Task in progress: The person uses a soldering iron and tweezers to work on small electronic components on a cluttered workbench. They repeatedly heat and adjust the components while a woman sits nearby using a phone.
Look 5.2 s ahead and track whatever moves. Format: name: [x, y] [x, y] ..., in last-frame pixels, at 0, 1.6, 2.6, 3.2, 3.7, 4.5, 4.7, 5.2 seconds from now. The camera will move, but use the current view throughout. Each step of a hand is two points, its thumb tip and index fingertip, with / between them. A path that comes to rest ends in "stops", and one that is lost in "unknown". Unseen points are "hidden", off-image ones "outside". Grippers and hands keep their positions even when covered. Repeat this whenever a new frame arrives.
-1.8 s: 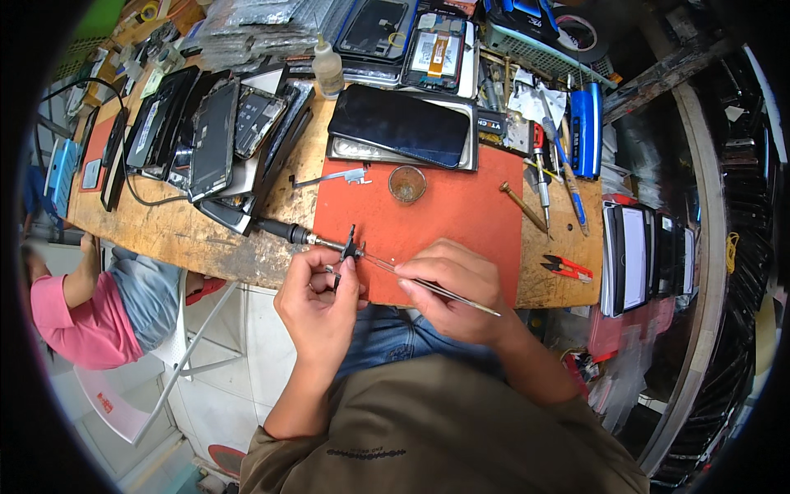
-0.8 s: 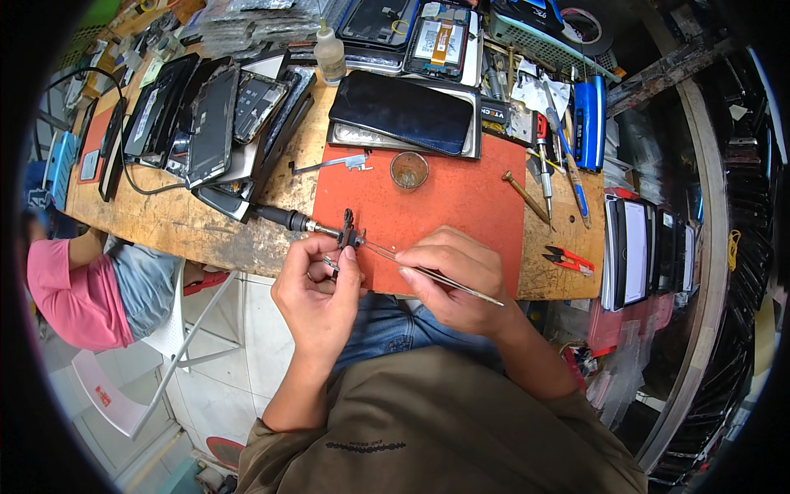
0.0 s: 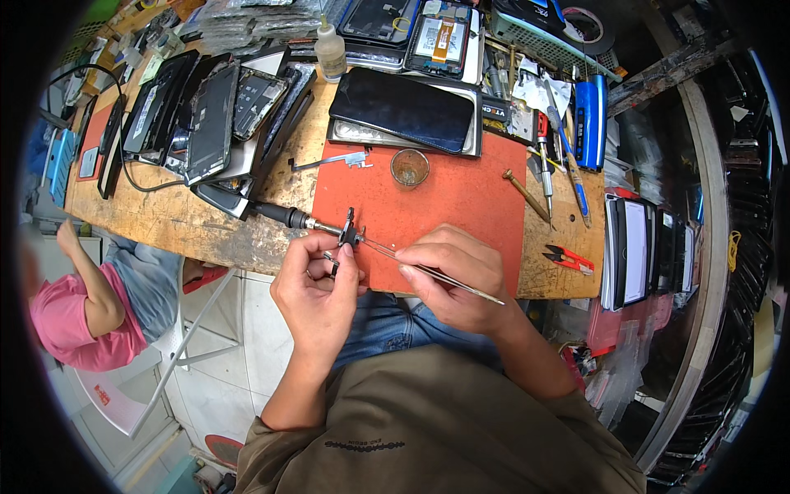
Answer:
metal tweezers: [436, 274] [438, 274] [439, 274] [515, 245] [551, 248] [586, 262] [583, 254] [567, 240]
wide black phone flex component: [348, 233] [351, 234] [351, 234] [347, 232] [399, 252] [500, 182] [509, 197] [509, 197]
left hand: [346, 246]/[335, 243] [346, 246]/[336, 241] [346, 248]/[336, 242] [345, 244]/[336, 241] [390, 262]/[379, 257] [492, 184]/[481, 172] [457, 226]/[450, 214] [330, 155]/[324, 149]
right hand: [410, 266]/[405, 255] [408, 268]/[406, 255] [412, 269]/[407, 255] [514, 242]/[505, 234] [569, 246]/[563, 248] [603, 262]/[600, 269] [605, 260]/[603, 258] [572, 236]/[569, 235]

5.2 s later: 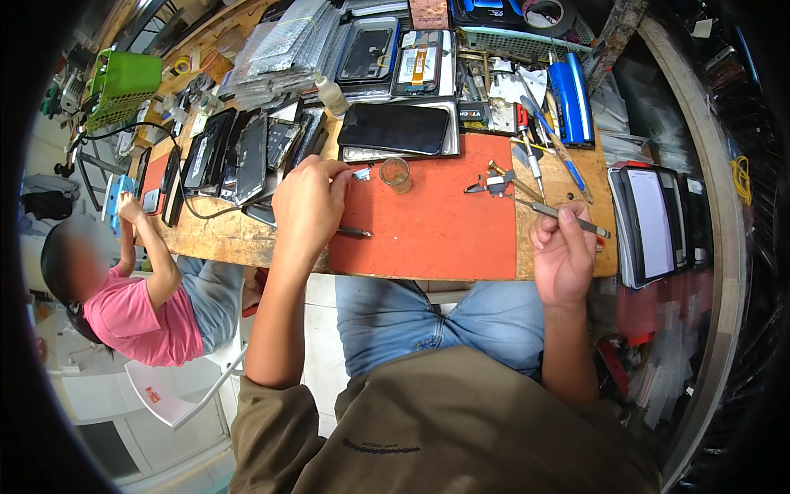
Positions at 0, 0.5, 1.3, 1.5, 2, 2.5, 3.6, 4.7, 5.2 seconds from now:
metal tweezers: [564, 217] [563, 217] [540, 258] [534, 257] [493, 247] [491, 246] [466, 247] [447, 258] [435, 261]
thin flex cable with silver end: [358, 174] [359, 174] [324, 173] [321, 216] [365, 244] [382, 254] [356, 245] [362, 236] [366, 239]
left hand: [345, 175]/[341, 172] [349, 181]/[345, 173] [310, 186]/[309, 180] [308, 222]/[308, 215] [359, 259]/[350, 247] [374, 274]/[373, 258] [356, 260]/[352, 250] [363, 256]/[339, 249] [373, 258]/[347, 254]
right hand: [567, 212]/[566, 212] [568, 214]/[566, 214] [522, 255]/[534, 245] [512, 254]/[525, 243] [477, 249]/[484, 236] [476, 247]/[482, 234] [450, 251]/[452, 235] [430, 262]/[426, 242] [418, 264]/[410, 246]

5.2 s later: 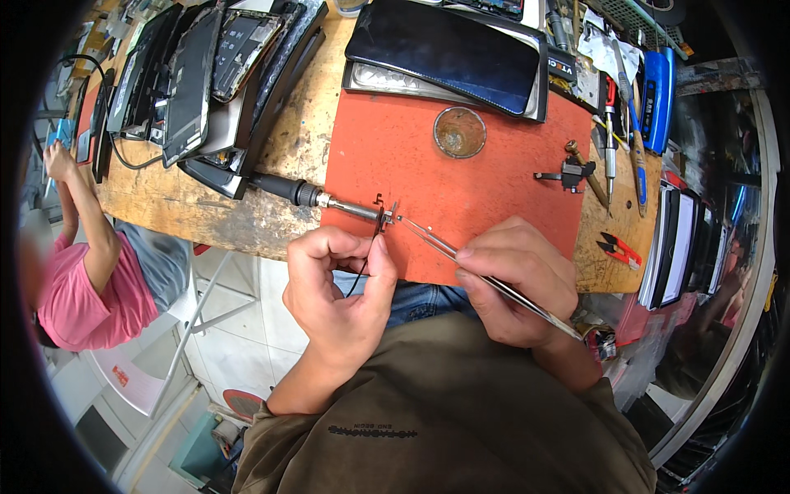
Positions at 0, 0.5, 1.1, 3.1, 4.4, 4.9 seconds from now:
left hand: [382, 241]/[347, 240] [383, 240]/[357, 246] [386, 238]/[362, 245] unknown

